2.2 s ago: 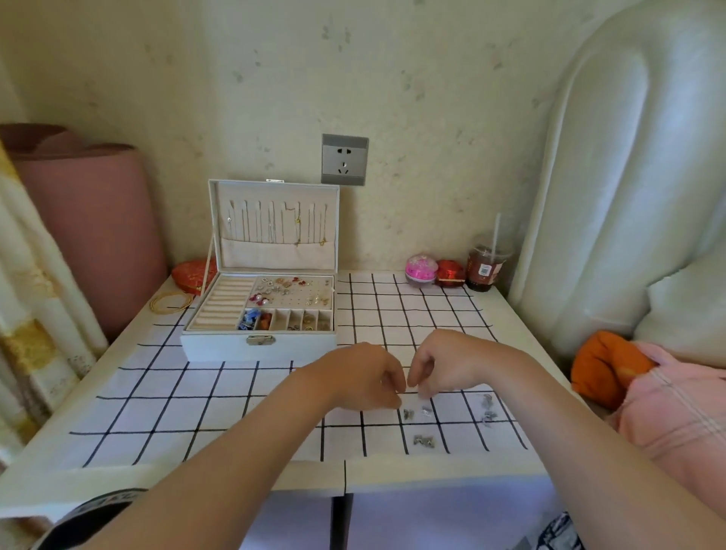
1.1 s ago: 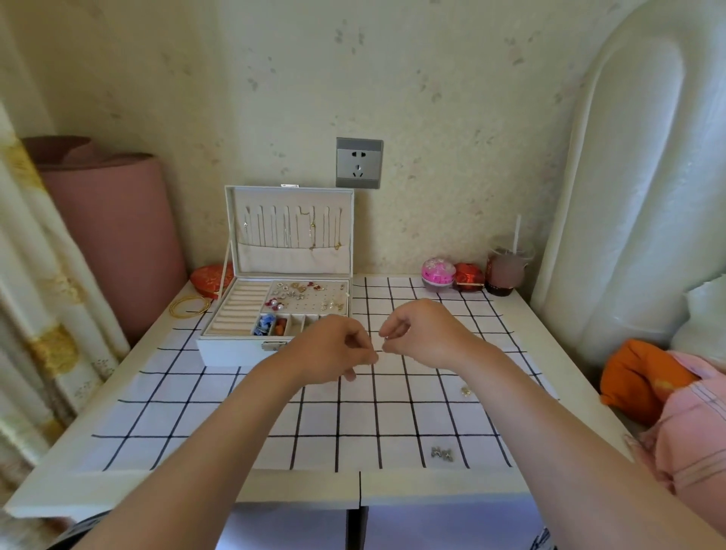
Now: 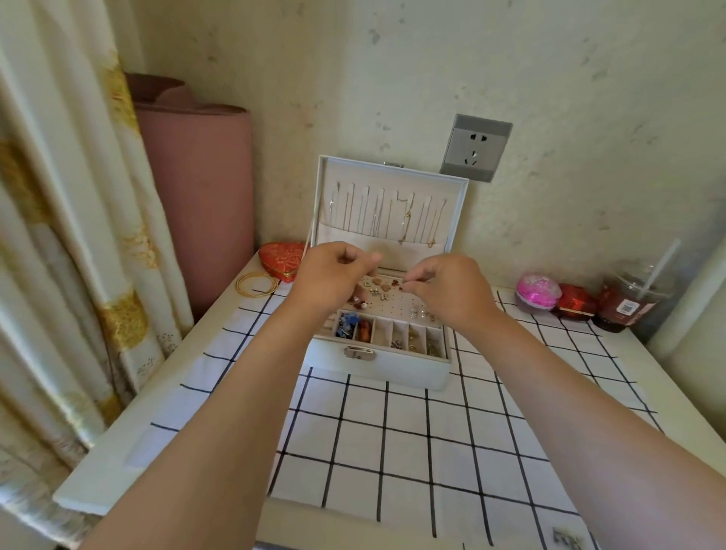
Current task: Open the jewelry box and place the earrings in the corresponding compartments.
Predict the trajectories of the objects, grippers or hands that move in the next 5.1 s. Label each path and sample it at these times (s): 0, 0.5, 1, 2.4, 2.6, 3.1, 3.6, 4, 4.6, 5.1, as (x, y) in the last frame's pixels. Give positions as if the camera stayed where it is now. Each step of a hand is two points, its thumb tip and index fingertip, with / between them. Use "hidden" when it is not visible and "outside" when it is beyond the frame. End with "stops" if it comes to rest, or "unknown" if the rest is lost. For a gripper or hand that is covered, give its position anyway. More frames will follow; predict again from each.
small stud earrings: (400, 284) (390, 288) (383, 256) (398, 290) (401, 291) hidden hidden hidden hidden hidden
dark silver earrings: (567, 539) (567, 539) (567, 539) (567, 539) (567, 539) (567, 539) (566, 542) (551, 481) (518, 369) (473, 315)
left hand: (377, 251)/(372, 265) (376, 248)/(375, 264) (383, 249)/(388, 260) (390, 300)/(394, 278) (394, 297)/(398, 273) (491, 347)/(494, 345) (579, 549)/(552, 508) (560, 512)/(557, 499) (521, 368)/(520, 374) (469, 313)/(474, 319)
right hand: (403, 284)/(401, 285) (397, 284)/(392, 289) (389, 258)/(384, 256) (408, 296)/(397, 300) (415, 297)/(398, 291) (503, 376)/(488, 369) outside/(577, 532) (563, 485)/(572, 485) (532, 383)/(515, 369) (466, 326)/(475, 311)

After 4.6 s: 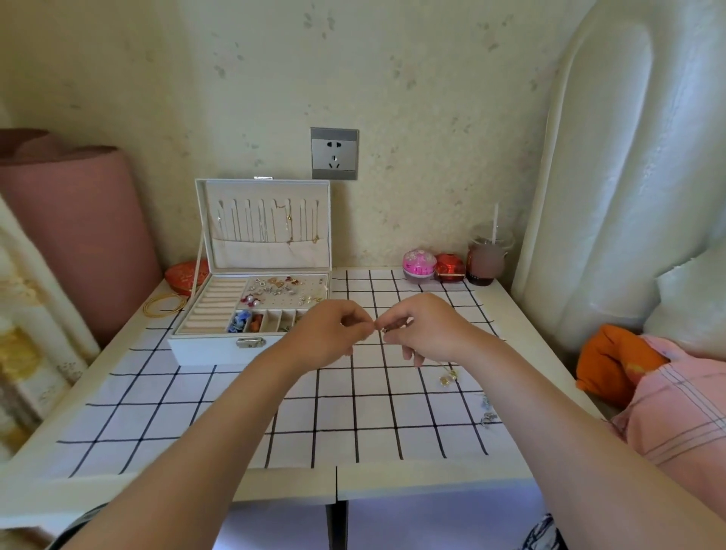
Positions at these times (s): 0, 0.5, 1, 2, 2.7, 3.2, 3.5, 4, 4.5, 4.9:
dark silver earrings: (378, 327) (335, 291) (294, 264) (284, 250) (286, 256) (305, 285) (304, 286) (306, 286) (307, 290) hidden
left hand: (372, 324)/(373, 329) (329, 290)/(333, 294) (280, 257)/(286, 259) (278, 245)/(278, 250) (276, 248)/(287, 256) (290, 283)/(301, 274) (290, 284)/(300, 274) (290, 287)/(302, 275) (293, 288)/(302, 276) (339, 297)/(345, 285)
right hand: (385, 334)/(373, 327) (327, 300)/(333, 287) (303, 261)/(300, 255) (292, 255)/(285, 256) (293, 261)/(291, 254) (311, 284)/(308, 289) (311, 283)/(308, 287) (313, 283)/(310, 289) (319, 284)/(306, 289) (363, 303)/(356, 297)

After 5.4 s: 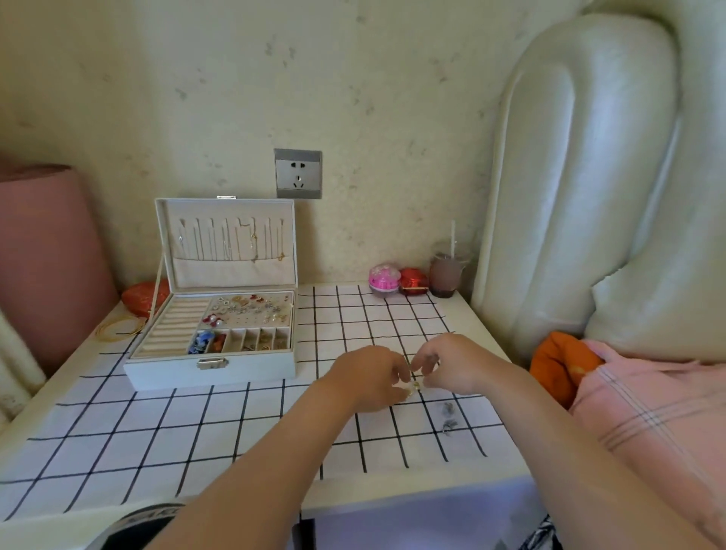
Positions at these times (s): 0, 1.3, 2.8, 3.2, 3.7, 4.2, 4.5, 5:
gold earrings: (414, 387) (318, 303) (219, 308) (219, 312) (221, 286) (229, 313) stops
left hand: (410, 389)/(411, 375) (314, 303)/(321, 310) (189, 271)/(204, 278) (195, 280)/(203, 273) (216, 280)/(219, 281) (210, 314)/(228, 300) (212, 319)/(229, 303) (216, 320)/(225, 300)
right hand: (424, 383)/(408, 370) (321, 298)/(316, 297) (222, 308)/(226, 308) (226, 310)/(221, 313) (216, 292)/(215, 280) (234, 312)/(231, 312) (235, 317)/(230, 319) (240, 314)/(228, 308)

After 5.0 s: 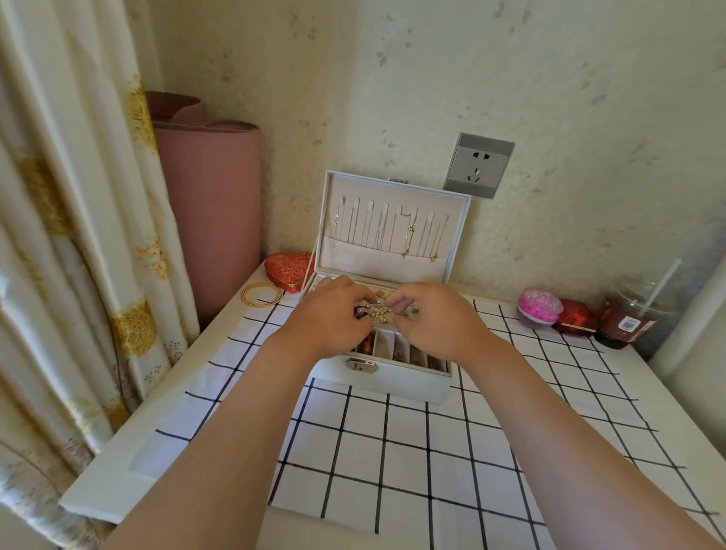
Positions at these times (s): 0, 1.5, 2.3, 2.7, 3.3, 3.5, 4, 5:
silver dangling earrings: hidden (625, 491) (433, 332) (382, 332) (387, 317) hidden hidden hidden
left hand: (368, 316)/(377, 295) (618, 505)/(617, 499) (421, 323)/(427, 319) (372, 317)/(380, 310) (387, 317)/(388, 311) (375, 300)/(381, 294) (337, 229)/(310, 208) (357, 270)/(360, 241)
right hand: (395, 316)/(382, 305) (627, 491)/(629, 496) (442, 337)/(437, 334) (388, 340)/(382, 340) (393, 325)/(388, 326) (396, 317)/(388, 316) (433, 267)/(460, 226) (402, 294)/(395, 285)

